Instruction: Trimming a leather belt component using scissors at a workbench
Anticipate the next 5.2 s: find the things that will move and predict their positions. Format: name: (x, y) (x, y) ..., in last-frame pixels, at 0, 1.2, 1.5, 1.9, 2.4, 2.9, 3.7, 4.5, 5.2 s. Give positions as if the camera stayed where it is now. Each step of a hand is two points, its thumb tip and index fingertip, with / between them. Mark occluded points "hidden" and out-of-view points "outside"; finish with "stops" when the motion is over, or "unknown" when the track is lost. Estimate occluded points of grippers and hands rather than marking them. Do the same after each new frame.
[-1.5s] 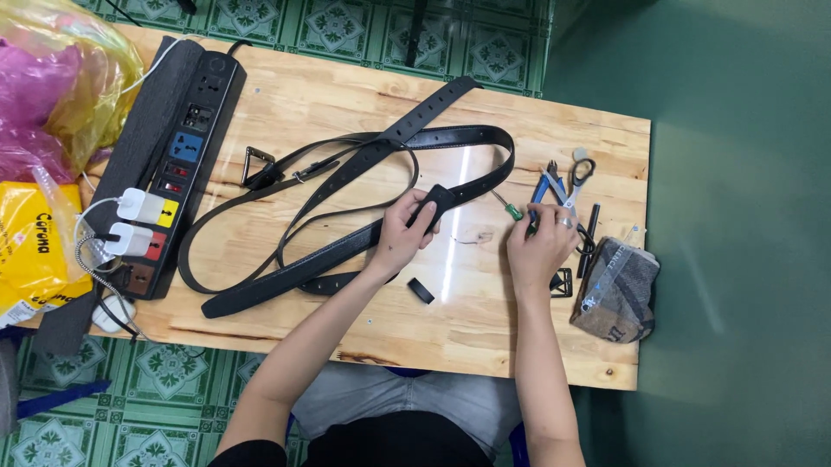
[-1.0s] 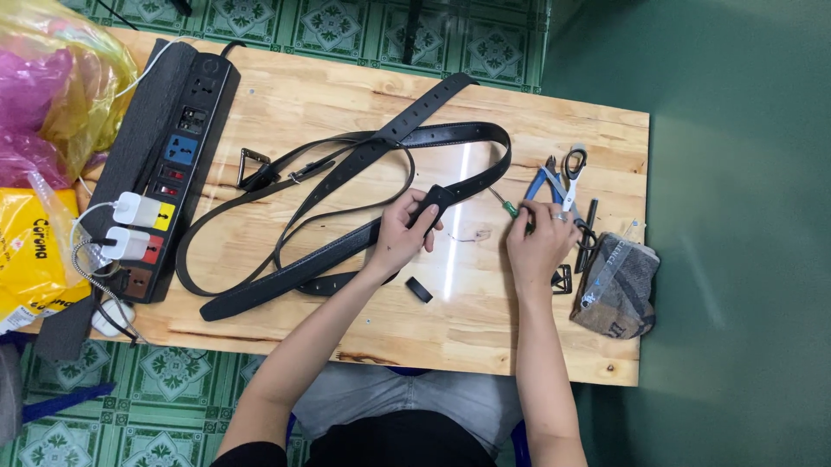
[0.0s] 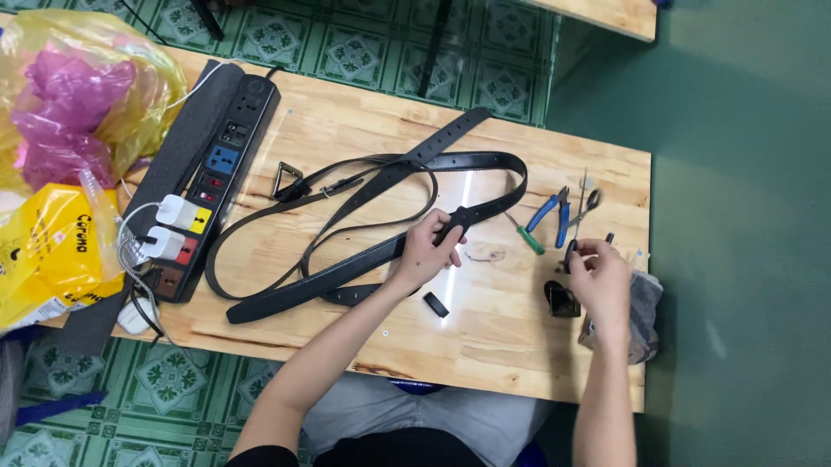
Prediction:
black-handled scissors: (579, 221) (496, 243) (514, 236) (539, 233) (581, 243) (547, 236) (522, 256) (495, 242) (476, 249)
wide black leather belt strap: (377, 256) (385, 251) (387, 251) (385, 251) (386, 251) (384, 253) (387, 252) (390, 250) (394, 247)
left hand: (460, 230)/(459, 231) (463, 228)/(471, 248) (450, 222)/(470, 206) (464, 246)/(472, 208) (467, 242)/(473, 233) (467, 243)/(473, 234) (478, 248)/(478, 244) (465, 217)/(461, 215) (467, 219)/(465, 226)
right hand: (576, 256)/(577, 245) (478, 266)/(485, 253) (503, 249)/(508, 238) (503, 245)/(532, 234) (543, 241)/(554, 235) (513, 243)/(515, 242) (472, 263)/(497, 253) (489, 251)/(507, 246) (466, 259)/(485, 265)

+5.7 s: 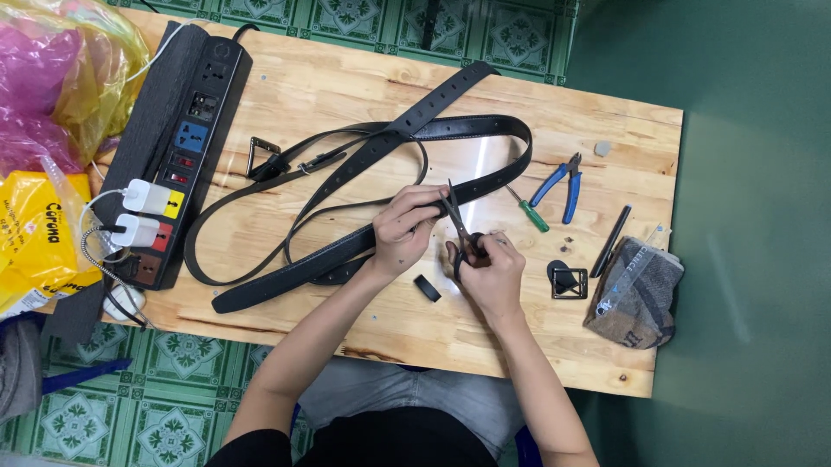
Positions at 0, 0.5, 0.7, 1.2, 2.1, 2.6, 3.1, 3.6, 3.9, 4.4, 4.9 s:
black-handled scissors: (462, 235) (475, 231) (463, 235) (486, 227) (496, 225) (539, 226) (543, 224) (530, 217) (516, 223) (519, 226) (509, 244)
left hand: (445, 205)/(445, 214) (447, 206)/(443, 211) (446, 203)/(440, 208) (441, 198)/(438, 193) (443, 205)/(451, 197) (475, 230)/(481, 226) (475, 251)/(480, 226) (478, 263)/(483, 242) (479, 269)/(487, 229) (468, 240)/(458, 217) (456, 208)/(446, 193)
right hand: (458, 250)/(470, 255) (468, 239)/(480, 249) (461, 246)/(474, 254) (471, 240)/(481, 251) (472, 231)/(486, 241) (488, 228)/(500, 227) (500, 226)/(506, 231) (492, 237)/(494, 237) (487, 238)/(492, 241) (488, 231)/(501, 237) (523, 261)/(532, 260)

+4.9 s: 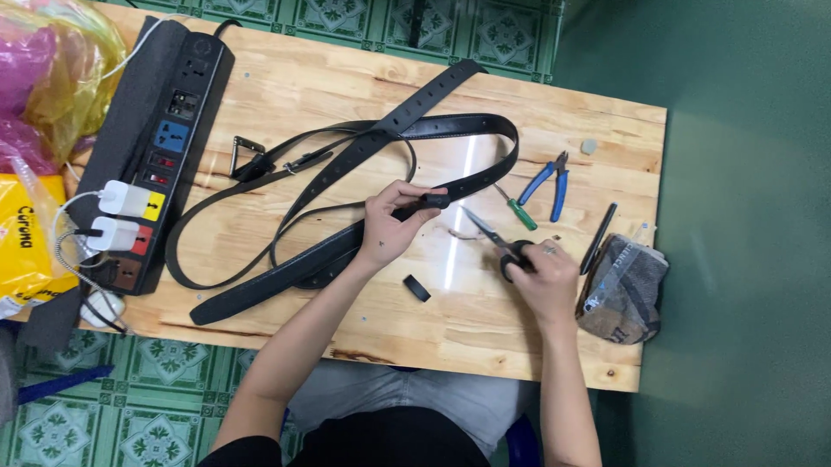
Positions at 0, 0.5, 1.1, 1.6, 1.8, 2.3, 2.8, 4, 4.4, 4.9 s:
right hand: (511, 259)/(519, 258) (505, 261)/(510, 260) (505, 262)/(510, 258) (506, 261)/(511, 259) (505, 260)/(512, 259) (507, 254)/(516, 260) (511, 259)/(514, 259) (497, 262)/(499, 261) (484, 256)/(498, 269) (500, 259)/(504, 257)

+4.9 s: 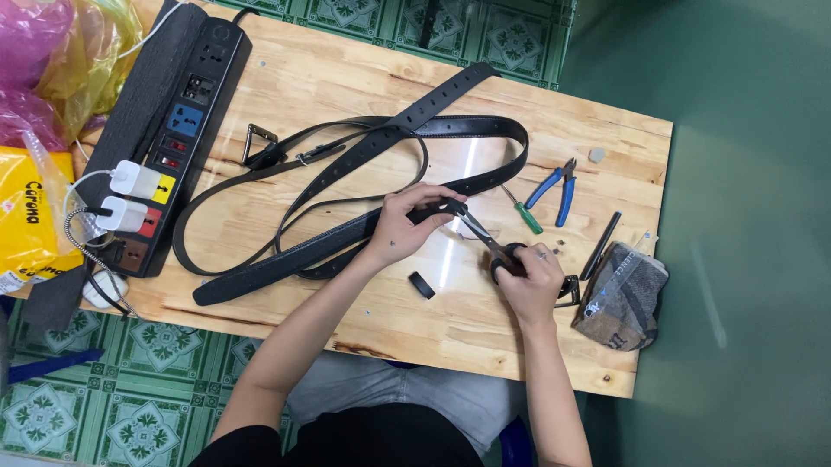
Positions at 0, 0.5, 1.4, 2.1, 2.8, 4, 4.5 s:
left hand: (460, 215)/(461, 195) (461, 216)/(463, 196) (458, 214)/(459, 189) (463, 218)/(465, 197) (455, 207)/(452, 176) (456, 212)/(456, 182) (452, 218)/(458, 192)

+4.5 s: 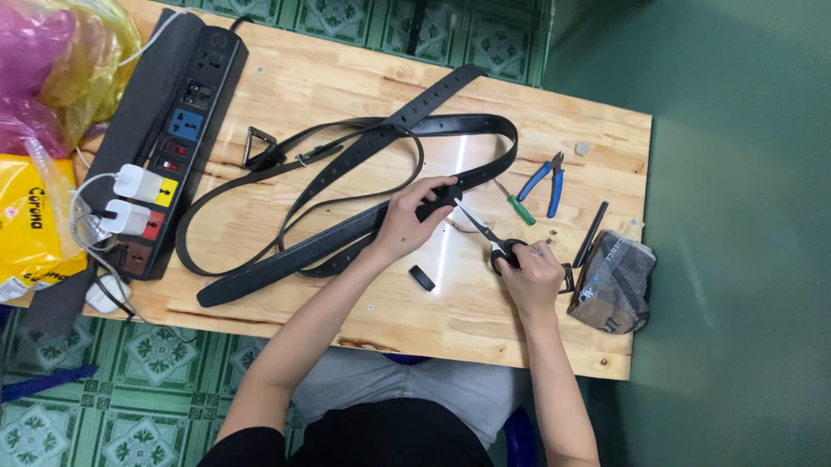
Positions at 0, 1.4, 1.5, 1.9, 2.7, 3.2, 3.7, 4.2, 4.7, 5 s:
black-handled scissors: (490, 235) (488, 274) (488, 274) (489, 279) (484, 281) (488, 260) (485, 245) (485, 245) (481, 249) (488, 276)
left hand: (449, 208)/(454, 182) (455, 222)/(464, 202) (456, 222)/(464, 205) (457, 230)/(465, 213) (458, 232)/(467, 228) (455, 218)/(473, 208) (455, 233)/(464, 199) (457, 242)/(462, 207) (455, 244)/(461, 204) (449, 252)/(465, 211)
right hand: (502, 254)/(513, 254) (495, 308)/(511, 304) (493, 306)/(510, 302) (490, 314)/(513, 313) (483, 310)/(508, 314) (486, 276)/(506, 281) (494, 251)/(505, 264) (494, 246)/(502, 249) (487, 255)/(493, 253) (476, 287)/(484, 287)

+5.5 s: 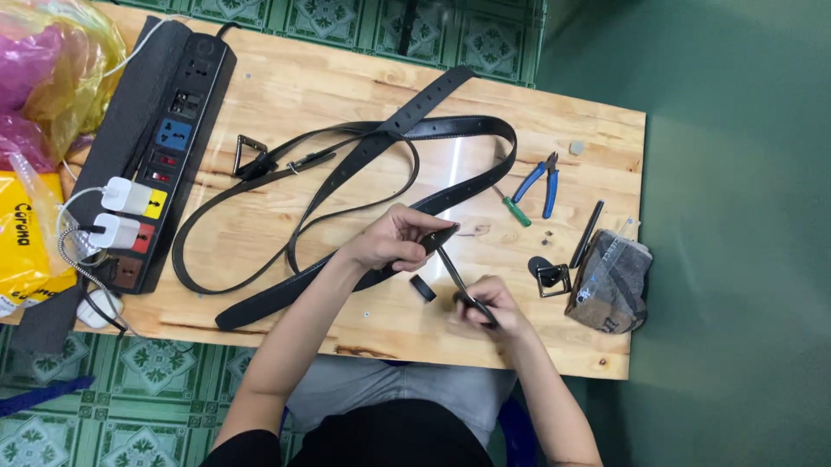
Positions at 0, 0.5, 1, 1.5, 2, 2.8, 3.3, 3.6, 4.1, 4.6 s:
black-handled scissors: (462, 289) (474, 249) (459, 273) (465, 279) (506, 256) (521, 221) (522, 226) (517, 230) (521, 227) (527, 227)
wide black leather belt strap: (338, 261) (336, 261) (325, 263) (322, 264) (335, 258) (362, 255) (379, 263) stops
left hand: (422, 258)/(447, 227) (433, 225)/(446, 191) (415, 229)/(434, 197) (412, 237)/(439, 211) (427, 209)/(421, 173) (466, 231)/(467, 203) (481, 254)/(475, 223) (478, 264)/(477, 238) (477, 265)/(476, 238) (478, 271)/(475, 242)
right hand: (468, 314)/(460, 316) (483, 268)/(494, 260) (462, 306)/(455, 311) (489, 301)/(465, 323) (497, 277)/(498, 277) (502, 231)/(499, 239) (506, 230)/(504, 237) (505, 233)/(504, 237) (505, 233)/(504, 237) (510, 232)/(509, 242)

